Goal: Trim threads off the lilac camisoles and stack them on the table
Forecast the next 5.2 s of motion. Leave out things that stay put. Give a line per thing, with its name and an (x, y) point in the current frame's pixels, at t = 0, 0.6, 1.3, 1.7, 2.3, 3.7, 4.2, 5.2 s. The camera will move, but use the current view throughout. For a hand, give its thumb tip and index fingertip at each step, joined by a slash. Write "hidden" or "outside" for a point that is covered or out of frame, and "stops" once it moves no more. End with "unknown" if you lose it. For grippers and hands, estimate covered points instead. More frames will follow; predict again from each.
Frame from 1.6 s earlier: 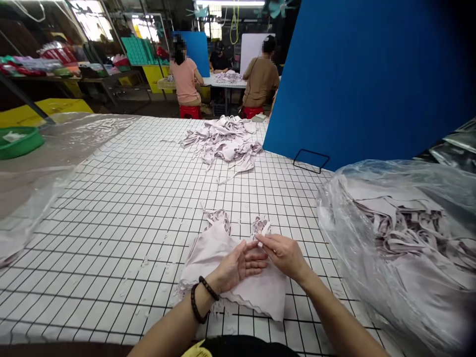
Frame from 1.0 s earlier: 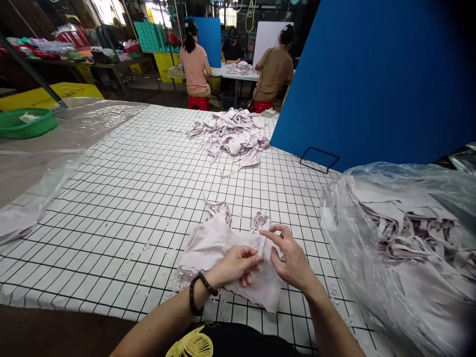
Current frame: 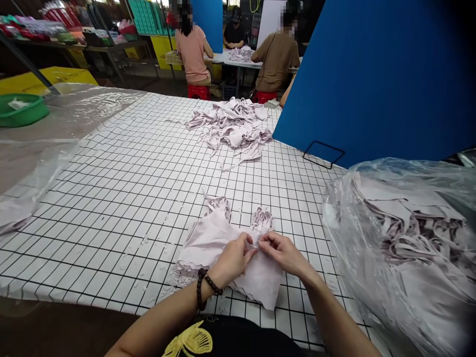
left hand: (258, 249)/(254, 246) (256, 249)/(252, 249) (257, 249)/(249, 239) (224, 232)/(226, 232) (218, 231)/(222, 226) (224, 236)/(231, 241) (219, 235)/(218, 224) (218, 234)/(218, 235)
right hand: (262, 243)/(261, 248) (257, 245)/(255, 250) (274, 217)/(266, 213) (220, 201)/(226, 210) (225, 190)/(231, 194) (227, 235)/(215, 224) (225, 225)/(229, 231) (222, 230)/(222, 234)

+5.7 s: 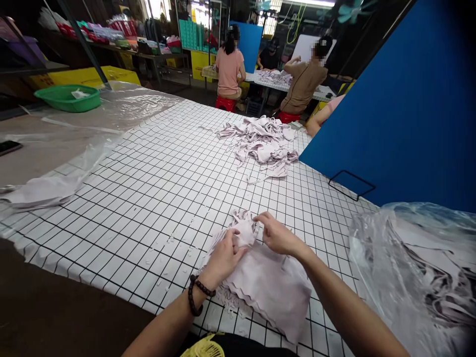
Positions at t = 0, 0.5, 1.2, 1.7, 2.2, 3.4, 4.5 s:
stack of lilac camisoles: (257, 274) (259, 273) (257, 269) (252, 263) (256, 268) (275, 275) (343, 312)
left hand: (246, 247)/(241, 236) (226, 238)/(220, 231) (229, 247)/(214, 236) (222, 245)/(208, 232) unknown
right hand: (266, 234)/(255, 226) (302, 294)/(314, 307) (299, 290)/(309, 294) (293, 290)/(298, 289) (300, 292)/(310, 282) (272, 254)/(266, 246) (420, 335)/(398, 314)

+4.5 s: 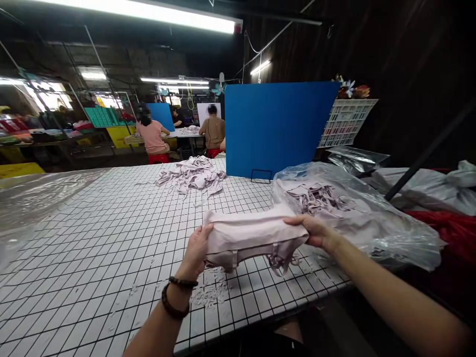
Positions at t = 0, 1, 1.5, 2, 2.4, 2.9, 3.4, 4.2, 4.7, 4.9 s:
stack of lilac camisoles: (255, 238) (315, 195) (308, 198) (300, 198) (299, 197) (304, 199) (307, 196) (304, 197) stops
left hand: (214, 225)/(215, 224) (282, 170)/(278, 174) (293, 179)/(289, 185) (286, 178)/(282, 180) (284, 179)/(278, 178) (309, 173)/(309, 175) (313, 180)/(311, 181) (312, 181)/(310, 181) (299, 174)/(302, 178) (295, 179)/(292, 178)
right hand: (283, 224)/(278, 222) (368, 162)/(364, 161) (324, 174)/(327, 174) (313, 175)/(314, 173) (314, 176)/(316, 175) (312, 174)/(313, 172) unknown

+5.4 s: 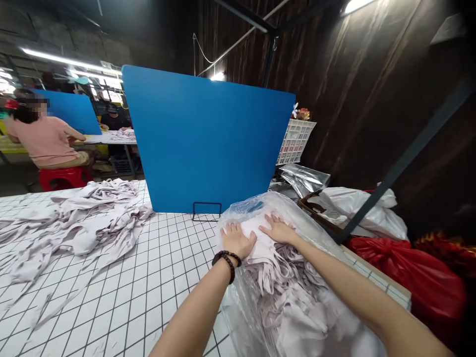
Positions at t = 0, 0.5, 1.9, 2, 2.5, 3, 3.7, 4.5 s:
stack of lilac camisoles: (262, 244) hidden hidden hidden (246, 282) stops
lilac camisole: hidden hidden (19, 317) (31, 356) outside outside hidden hidden
left hand: (252, 232)/(238, 223) outside/(165, 355) unknown

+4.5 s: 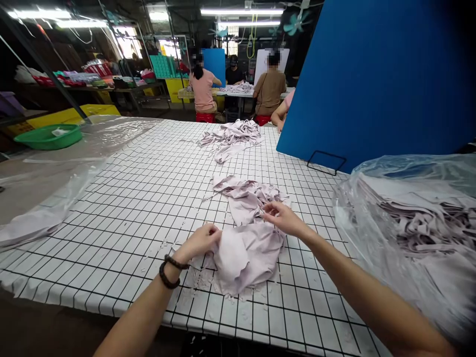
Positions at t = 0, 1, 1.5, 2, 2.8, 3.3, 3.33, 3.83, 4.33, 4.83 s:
lilac camisole: (245, 254) (247, 233) (241, 230) (205, 241) (231, 221) (209, 250) (204, 248) (257, 210) (277, 199) (306, 236)
small bunch of lilac camisoles: (248, 196) (248, 196) (248, 196) (254, 205) (265, 214) stops
left hand: (224, 228)/(223, 231) (205, 205)/(207, 201) (198, 218)/(195, 221) (193, 211)/(188, 214) (194, 186)/(189, 191) (214, 175)/(231, 167) (221, 177)/(238, 169) (247, 235)/(248, 214) (213, 198)/(213, 196) (231, 205)/(240, 211)
right hand: (264, 217)/(264, 214) (297, 234)/(302, 239) (293, 215)/(292, 220) (289, 218)/(291, 218) (270, 210)/(272, 208) (272, 204)/(260, 189) (267, 196)/(255, 174) (246, 160)/(253, 160) (345, 136)/(339, 144) (383, 184)/(383, 180)

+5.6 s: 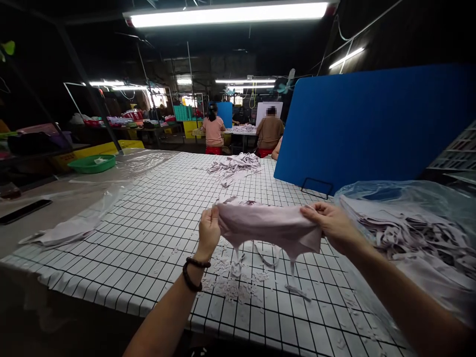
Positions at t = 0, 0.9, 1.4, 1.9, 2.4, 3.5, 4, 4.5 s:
lilac camisole: (268, 227) (288, 300) (254, 254) (264, 232) (238, 265) (243, 270) (243, 267) (242, 265)
left hand: (218, 208)/(222, 212) (197, 261)/(201, 260) (218, 237)/(221, 242) (289, 258)/(291, 265) (280, 333)/outside (266, 298)/(270, 271) (265, 297)/(271, 273) (265, 252)/(275, 262)
right hand: (303, 208)/(310, 213) (374, 312)/(375, 307) (295, 234)/(296, 237) (225, 196)/(223, 198) (227, 277)/(214, 271) (281, 228)/(283, 229) (289, 210)/(294, 208) (281, 263)/(270, 252)

